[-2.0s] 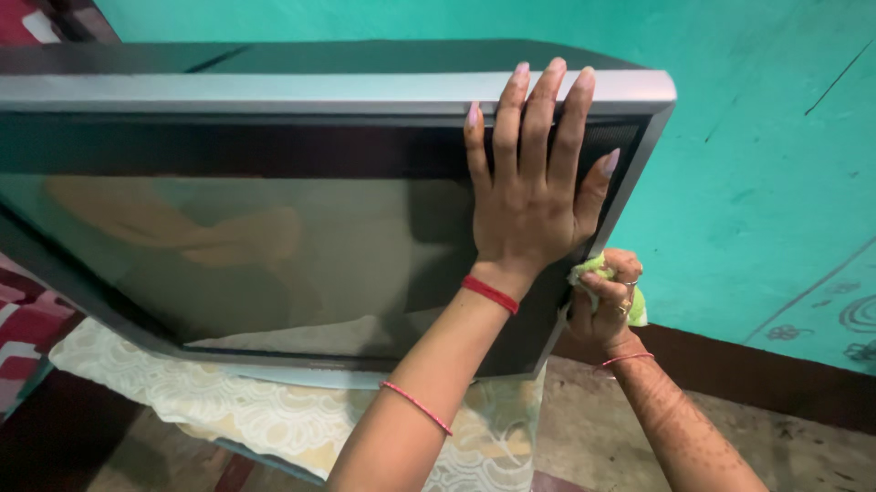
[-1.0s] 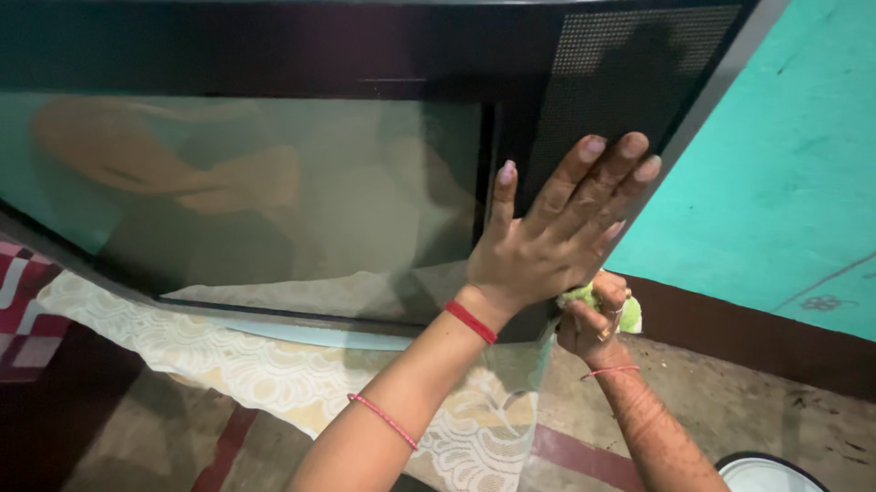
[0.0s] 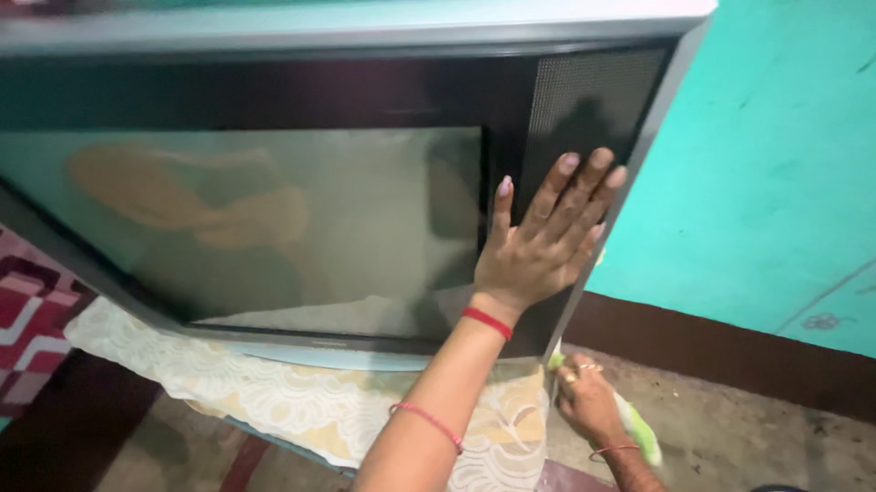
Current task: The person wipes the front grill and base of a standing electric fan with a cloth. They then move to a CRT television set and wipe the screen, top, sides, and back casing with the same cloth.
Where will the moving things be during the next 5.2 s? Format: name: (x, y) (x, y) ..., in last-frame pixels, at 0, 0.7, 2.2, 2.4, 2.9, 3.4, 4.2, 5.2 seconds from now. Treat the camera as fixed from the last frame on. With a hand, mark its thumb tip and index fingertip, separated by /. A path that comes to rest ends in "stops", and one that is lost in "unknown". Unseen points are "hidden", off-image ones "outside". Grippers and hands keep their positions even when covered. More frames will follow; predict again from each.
green and white cloth: (619, 407) (491, 321) outside (4, 318) outside outside outside outside
left hand: (592, 223)/(614, 175) (388, 236)/(374, 165) outside outside outside outside/(8, 86) outside outside
right hand: (565, 392)/(557, 373) (500, 257)/(510, 243) outside outside outside outside outside outside

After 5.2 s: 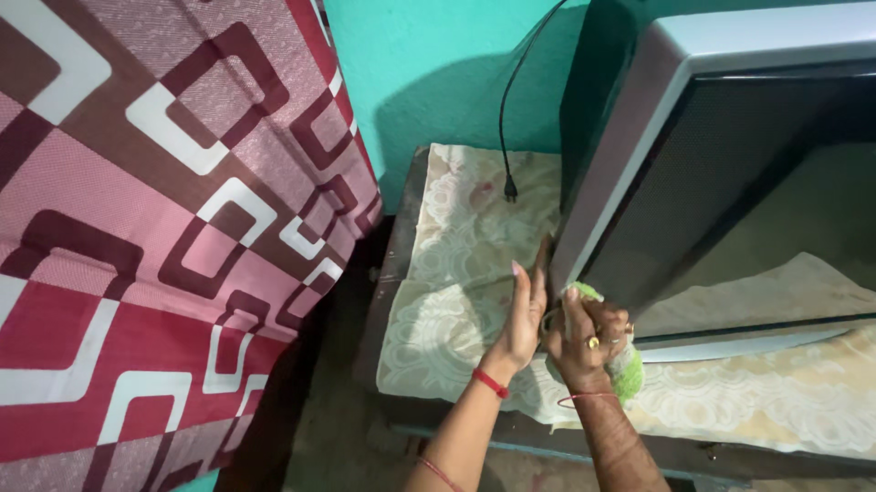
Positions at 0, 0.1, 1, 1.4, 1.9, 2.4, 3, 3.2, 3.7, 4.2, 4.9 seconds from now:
green and white cloth: (612, 347) (604, 350) (564, 357) (555, 364) (553, 371) (586, 301) (616, 174) (618, 189) (583, 257) (582, 283) (600, 321)
left hand: (513, 268)/(550, 239) (505, 270)/(542, 242) (470, 287)/(510, 274) (445, 300)/(496, 289) (431, 327)/(468, 319) (444, 228)/(431, 208) (477, 10)/(539, 23) outside/(566, 18) (474, 1)/(566, 28) (497, 16)/(553, 3) (501, 19)/outside
right hand: (569, 302)/(568, 292) (561, 309)/(561, 296) (507, 320)/(498, 319) (495, 335)/(488, 331) (494, 376)/(474, 353) (519, 308)/(490, 282) (550, 136)/(564, 74) (551, 156)/(560, 102) (504, 244)/(506, 212) (507, 274)/(493, 258) (540, 344)/(522, 329)

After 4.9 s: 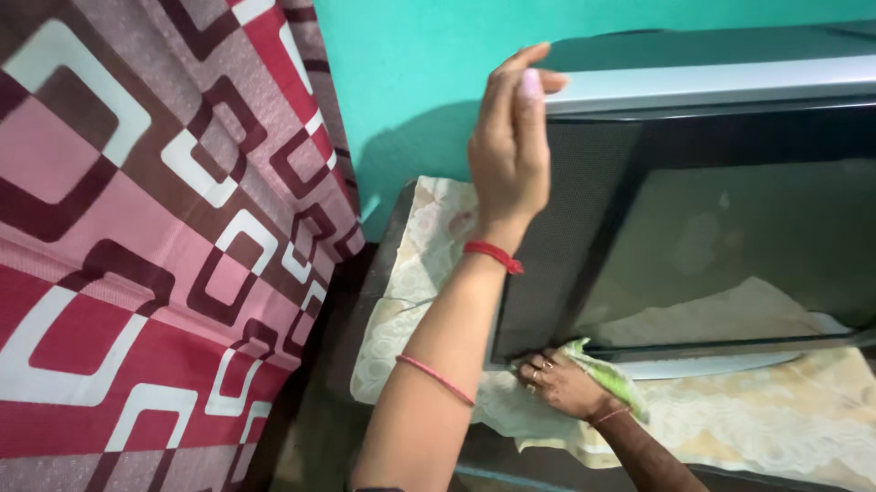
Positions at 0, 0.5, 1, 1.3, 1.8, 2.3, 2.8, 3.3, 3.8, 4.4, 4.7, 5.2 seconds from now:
green and white cloth: (602, 373) (781, 220) (816, 190) (818, 189) outside outside outside outside outside outside outside outside
left hand: (524, 82)/(544, 56) (684, 85)/(673, 69) (751, 76)/(714, 96) (749, 87)/(708, 98) (732, 97)/(693, 92) outside/(855, 95) outside outside outside outside outside outside
right hand: (538, 388)/(522, 370) (686, 190)/(724, 140) (698, 160)/(732, 115) (719, 160)/(740, 120) (821, 153)/(834, 124) (869, 157)/outside outside outside outside outside outside (867, 271)/outside

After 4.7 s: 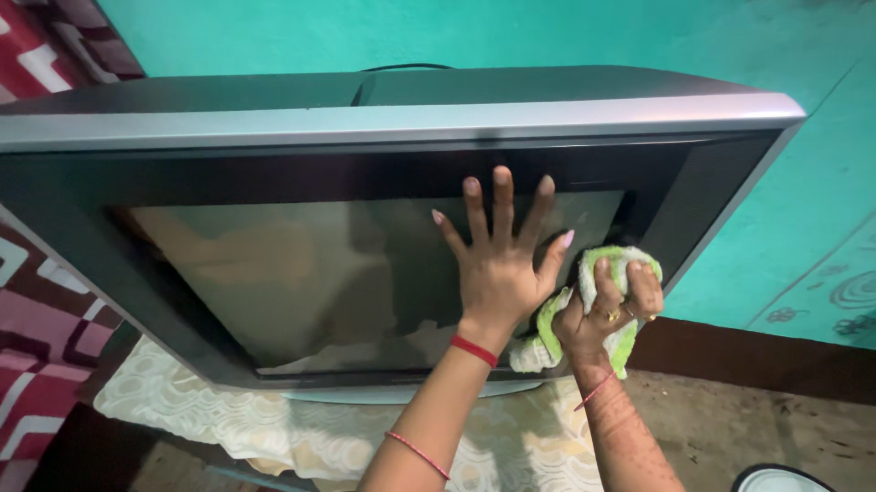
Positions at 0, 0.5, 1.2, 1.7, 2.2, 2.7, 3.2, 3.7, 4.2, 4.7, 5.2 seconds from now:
green and white cloth: (595, 307) (583, 349) (573, 385) (532, 395) (466, 401) (379, 331) (303, 374) (174, 442) (216, 441) (268, 358) (289, 333)
left hand: (569, 236)/(546, 181) (577, 255)/(562, 205) (564, 294)/(547, 259) (522, 311)/(507, 261) (442, 388)/(422, 306) (345, 339)/(332, 325) (282, 345)/(291, 316) (150, 306)/(150, 294) (112, 282)/(150, 278) (175, 347)/(158, 299) (63, 222)/outside
right hand: (587, 280)/(597, 263) (575, 324)/(584, 318) (543, 370)/(547, 365) (536, 393)/(533, 365) (434, 366)/(422, 333) (413, 319)/(410, 310) (293, 343)/(303, 308) (242, 329)/(269, 279) (192, 352)/(196, 337) (260, 320)/(267, 267) (231, 318)/(208, 268)

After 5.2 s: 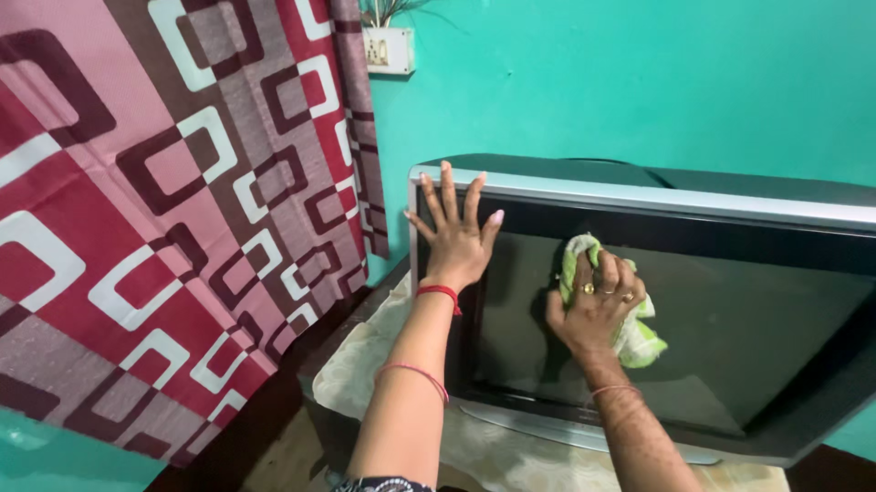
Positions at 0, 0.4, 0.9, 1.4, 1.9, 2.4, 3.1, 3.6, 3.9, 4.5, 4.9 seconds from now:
green and white cloth: (616, 303) (585, 294) (626, 287) (685, 311) (747, 310) (804, 325) (831, 334) (808, 350) (830, 338) (826, 346) (811, 371)
left hand: (502, 215)/(481, 173) (512, 214)/(495, 175) (494, 200)/(491, 179) (618, 226)/(619, 195) (604, 215)/(603, 186) (683, 233)/(692, 198) (651, 219)/(661, 187) (647, 219)/(647, 184) (737, 286)/(697, 229) (742, 300)/(727, 253) (741, 327)/(728, 283)
right hand: (562, 291)/(579, 254) (523, 272)/(516, 245) (549, 260)/(534, 241) (602, 284)/(606, 267) (675, 280)/(662, 258) (733, 300)/(728, 267) (780, 307)/(792, 271) (789, 321)/(836, 287) (809, 318)/(829, 289) (779, 331)/(800, 299) (764, 358)/(783, 332)

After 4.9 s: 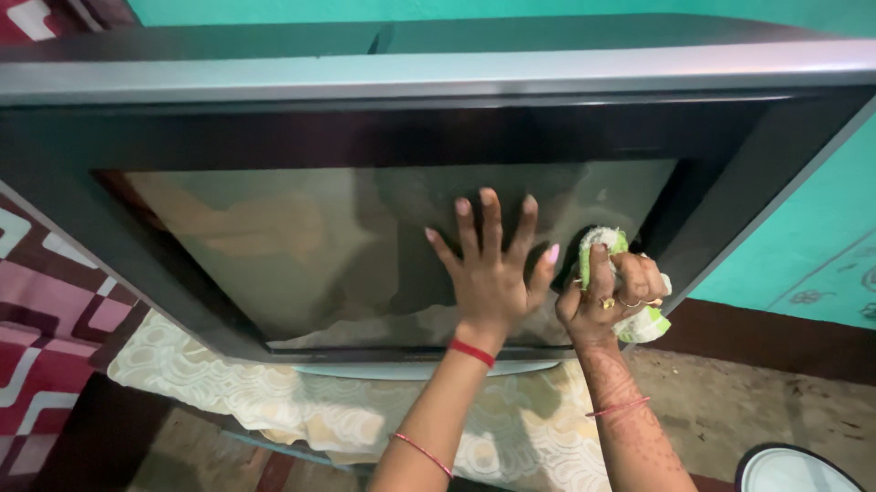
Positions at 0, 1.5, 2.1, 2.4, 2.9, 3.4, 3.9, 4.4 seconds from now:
green and white cloth: (623, 284) (594, 355) (467, 318) (317, 264) (287, 217) (288, 249) (299, 275) (312, 303)
left hand: (552, 249)/(529, 201) (554, 288)/(535, 250) (379, 276)/(328, 231) (139, 209)/(107, 185) (169, 204)/(126, 158) (160, 233)/(141, 179) (180, 264)/(143, 208) (203, 302)/(164, 255)
right hand: (585, 273)/(594, 247) (536, 346)/(540, 346) (423, 328)/(407, 307) (277, 244)/(236, 203) (243, 204)/(228, 163) (252, 238)/(241, 208) (253, 267)/(254, 247) (271, 301)/(268, 285)

